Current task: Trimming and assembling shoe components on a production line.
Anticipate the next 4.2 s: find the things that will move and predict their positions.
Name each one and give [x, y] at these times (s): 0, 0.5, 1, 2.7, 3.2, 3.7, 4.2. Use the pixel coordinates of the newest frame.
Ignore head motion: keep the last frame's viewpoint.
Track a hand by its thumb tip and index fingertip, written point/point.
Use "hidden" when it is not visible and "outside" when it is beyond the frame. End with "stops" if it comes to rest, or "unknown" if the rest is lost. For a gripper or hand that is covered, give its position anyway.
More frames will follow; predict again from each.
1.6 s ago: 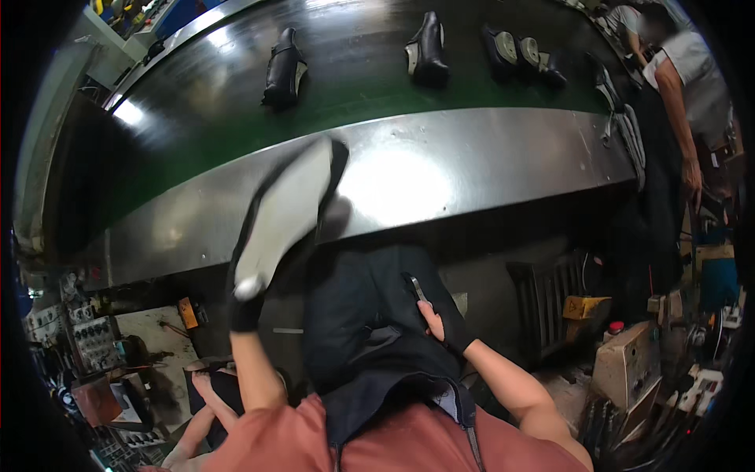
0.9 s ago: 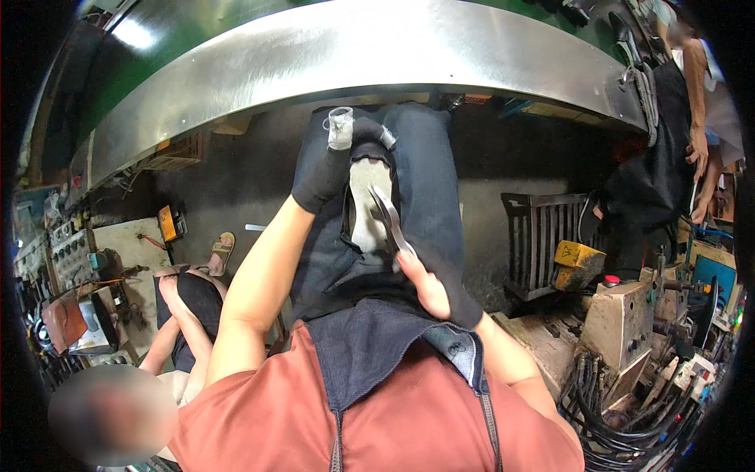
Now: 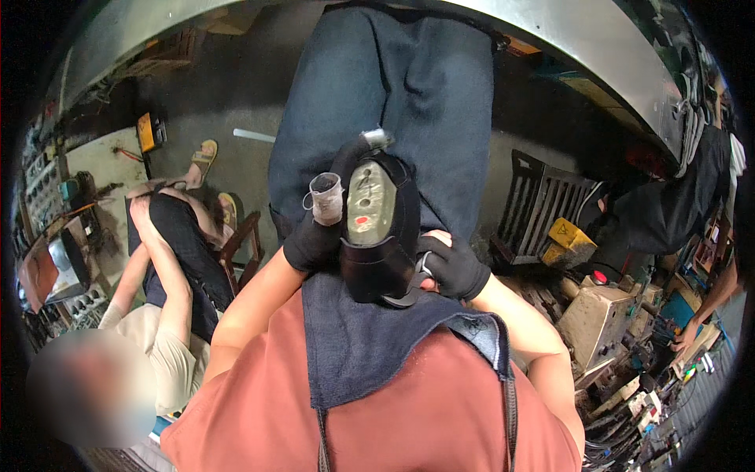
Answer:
black shoe on a last with white insole: [379, 227] [398, 205] [397, 215] [421, 124] [407, 113] [414, 124] [413, 107]
metal lasting pliers: [415, 281] [422, 255] [417, 271] [456, 158] [426, 156] [414, 194] [417, 175]
left hand: [355, 166]/[379, 139] [406, 163]/[414, 148] [377, 155]/[411, 135] [402, 104]/[382, 65] [404, 178]/[363, 106] [391, 193]/[368, 146] [402, 164]/[395, 141]
right hand: [413, 289]/[423, 262] [418, 268]/[423, 252] [408, 272]/[403, 239] [463, 148]/[469, 179] [434, 186]/[440, 186] [428, 213]/[444, 213] [448, 217]/[462, 206]

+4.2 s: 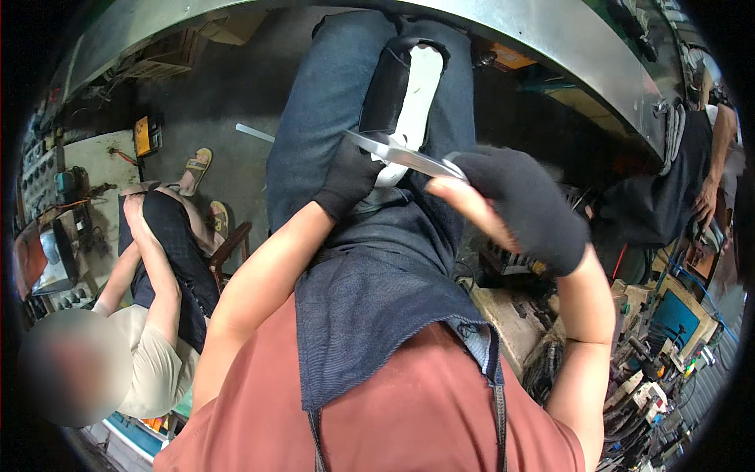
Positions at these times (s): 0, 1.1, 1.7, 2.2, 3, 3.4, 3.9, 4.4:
black shoe on a last with white insole: [406, 109] [417, 111] [415, 115] [416, 122] [416, 120] [414, 120] [417, 117] [399, 107]
metal lasting pliers: [413, 159] [425, 157] [435, 166] [418, 188] [402, 221] [390, 217] [410, 184] [441, 190]
left hand: [396, 162]/[389, 141] [400, 158]/[388, 138] [397, 177]/[360, 129] [391, 192]/[368, 134] [405, 180]/[377, 131] [402, 183]/[368, 125] [387, 185]/[361, 130] [404, 104]/[373, 48]
right hand: [443, 196]/[455, 189] [446, 200]/[453, 202] [448, 188]/[461, 194] [432, 206]/[451, 201] [412, 222]/[436, 205] [404, 240]/[429, 220] [422, 216]/[437, 206] [448, 218]/[454, 227]

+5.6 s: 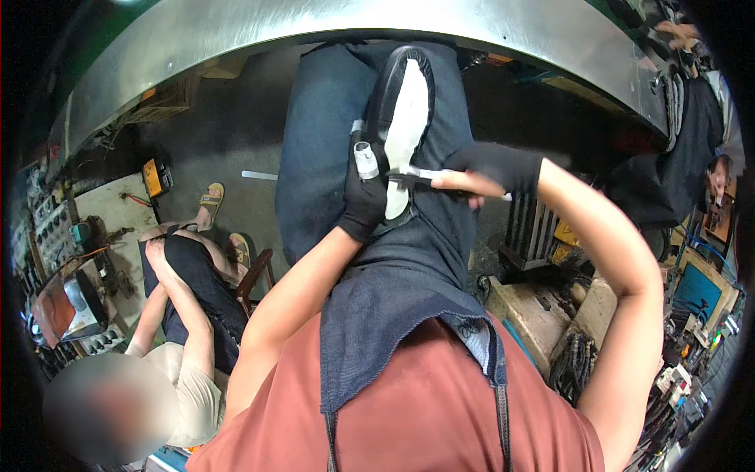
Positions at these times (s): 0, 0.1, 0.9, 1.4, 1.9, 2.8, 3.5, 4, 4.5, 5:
black shoe on a last with white insole: [402, 127] [405, 123] [399, 134] [398, 122] [388, 135] outside stops
black shoe on a last with white insole: hidden hidden hidden hidden hidden outside outside outside [377, 197] [391, 150]
metal lasting pliers: [425, 177] [425, 172] [419, 168] [335, 259] [463, 149] [439, 145] [439, 125] [435, 142] [458, 198] [390, 167]
left hand: [381, 159]/[366, 129] [381, 158]/[360, 127] [357, 123]/[395, 131] [409, 161]/[410, 138] [398, 169]/[387, 133] outside outside outside [363, 159]/[360, 127] [340, 37]/[402, 72]
right hand: [438, 184]/[459, 192] [442, 182]/[465, 186] [428, 163]/[431, 191] [402, 240]/[411, 200] [464, 170]/[480, 179] [438, 152]/[432, 173] [442, 135]/[430, 146] [439, 154]/[427, 176] [460, 216]/[437, 232] [414, 158]/[378, 181]

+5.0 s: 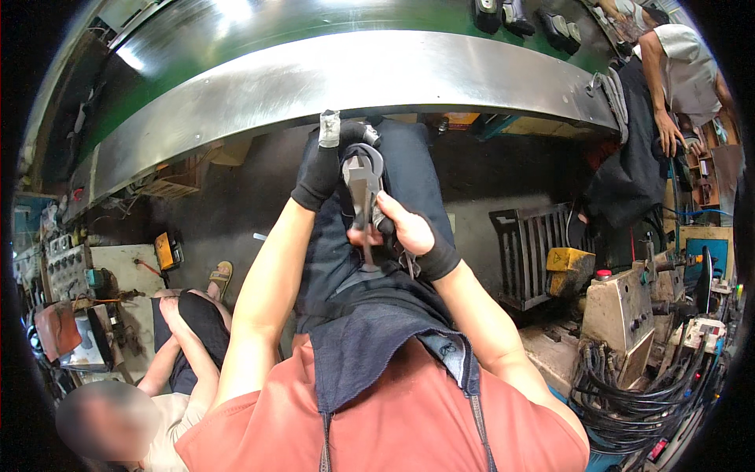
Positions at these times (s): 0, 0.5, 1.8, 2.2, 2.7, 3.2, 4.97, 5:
black shoe on a last with white insole: [362, 189] [346, 228] [356, 243] [359, 234] [379, 242] [378, 205] [389, 197] [388, 197]
metal lasting pliers: [366, 206] [377, 288] [420, 307] [413, 297] [427, 301] [399, 193] [406, 245] [404, 245]
left hand: [321, 117]/[366, 138] [318, 193]/[354, 174] [378, 230]/[382, 216] [371, 223]/[376, 202] [352, 203]/[370, 198] [369, 196]/[353, 179] [385, 255]/[348, 219] [385, 254]/[350, 218]
right hand: [382, 196]/[359, 219] [378, 290]/[383, 276] [415, 311]/[421, 290] [402, 294]/[409, 270] [408, 288]/[414, 268] [401, 176]/[393, 207] [422, 255]/[433, 261] [421, 257]/[432, 258]

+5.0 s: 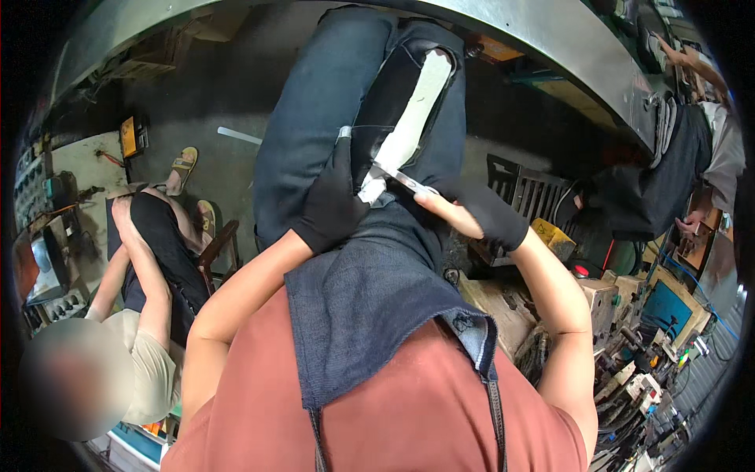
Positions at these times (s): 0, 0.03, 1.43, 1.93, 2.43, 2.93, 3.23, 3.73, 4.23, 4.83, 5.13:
black shoe on a last with white insole: [407, 118] [406, 118] [408, 106] [318, 137] [389, 109] [407, 113] [378, 99] [365, 85] [376, 98] [389, 100] [391, 100]
metal lasting pliers: [407, 181] [404, 179] [390, 179] [468, 179] [445, 174] [413, 160] [408, 132] [332, 238] [417, 120] [463, 96] [412, 107]
left hand: [378, 184]/[343, 129] [378, 184]/[345, 128] [384, 173]/[370, 118] [318, 116]/[302, 41] [367, 107]/[356, 85] [384, 172]/[360, 114] [376, 129]/[365, 94] [357, 96]/[352, 69] [346, 62]/[385, 75] [394, 82]/[377, 57] [396, 131]/[378, 64]
right hand: [425, 201]/[432, 206] [422, 201]/[432, 203] [398, 208]/[421, 194] [459, 196]/[462, 206] [447, 200]/[448, 212] [428, 174]/[447, 176] [418, 145]/[441, 131] [370, 230]/[386, 211] [423, 138]/[437, 144] [462, 117]/[482, 132] [423, 132]/[434, 129]

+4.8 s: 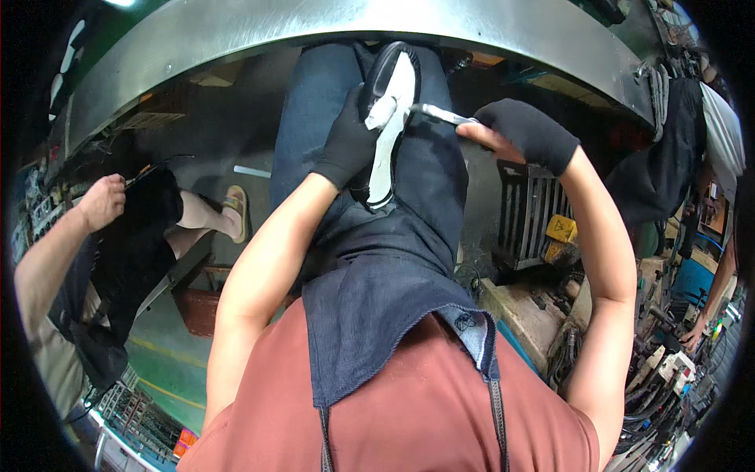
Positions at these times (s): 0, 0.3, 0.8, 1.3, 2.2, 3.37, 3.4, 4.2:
black shoe on a last with white insole: [389, 124] [390, 124] [389, 133] [383, 128] [371, 131] outside stops
metal lasting pliers: [442, 116] [400, 134] [421, 98] [432, 174] [460, 149] [468, 14] [469, 8] outside
left hand: [385, 111]/[366, 88] [394, 156]/[368, 95] [389, 102]/[374, 88] [369, 124]/[354, 102] [389, 127]/[383, 98] [343, 109]/[372, 119] [342, 108]/[372, 119] [354, 114]/[388, 126]
right hand: [448, 134]/[472, 143] [416, 153]/[428, 148] [435, 138]/[435, 163] [429, 176]/[421, 207] [451, 167]/[441, 188] [457, 44]/[473, 40] [458, 35]/[476, 32] [488, 203]/[493, 207]

